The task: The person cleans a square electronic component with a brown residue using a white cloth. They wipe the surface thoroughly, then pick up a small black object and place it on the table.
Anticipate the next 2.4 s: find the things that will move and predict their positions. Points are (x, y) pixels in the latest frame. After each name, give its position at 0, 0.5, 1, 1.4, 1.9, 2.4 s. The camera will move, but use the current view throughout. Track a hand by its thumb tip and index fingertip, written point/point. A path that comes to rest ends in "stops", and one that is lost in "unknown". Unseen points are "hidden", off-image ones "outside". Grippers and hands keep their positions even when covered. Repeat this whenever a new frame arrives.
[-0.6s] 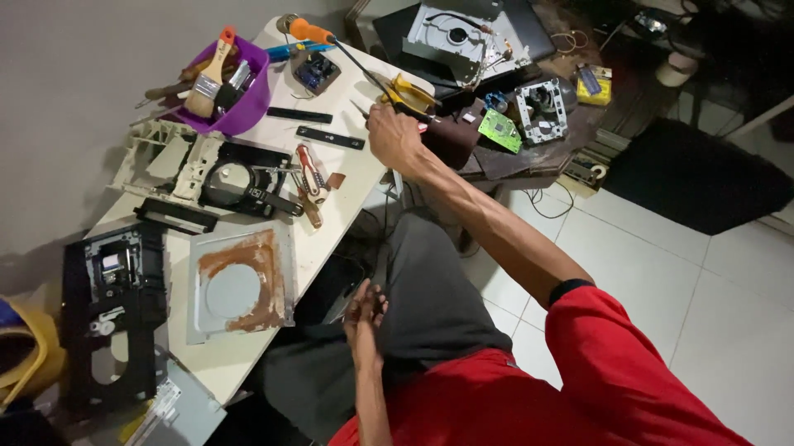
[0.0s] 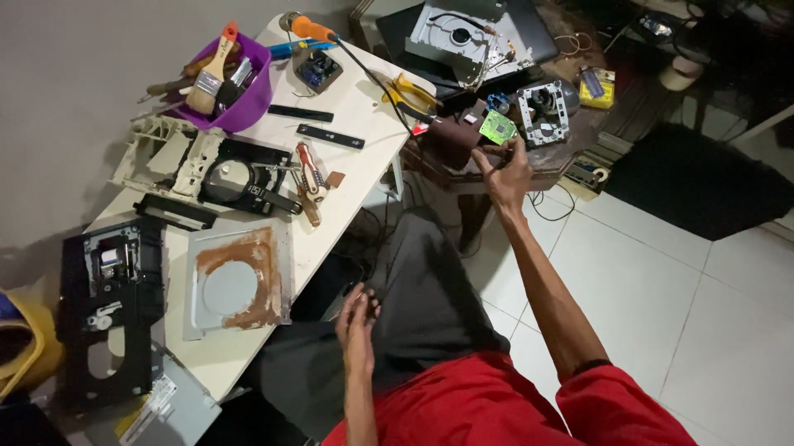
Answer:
brown sandpaper sheet: (452, 141) (452, 136) (444, 214) (423, 242) (417, 242) (419, 248)
small scissors: (498, 151) (487, 151) (499, 236) (480, 264) (472, 265) (454, 229)
left hand: (363, 298)/(362, 285) (406, 285)/(401, 271) (435, 254)/(427, 244) (433, 252)/(412, 243) (435, 243)/(405, 238) (425, 256)/(402, 234)
right hand: (474, 153)/(499, 146) (464, 148)/(487, 147) (476, 229)/(488, 239) (450, 261)/(464, 262) (435, 264)/(460, 262) (434, 235)/(452, 222)

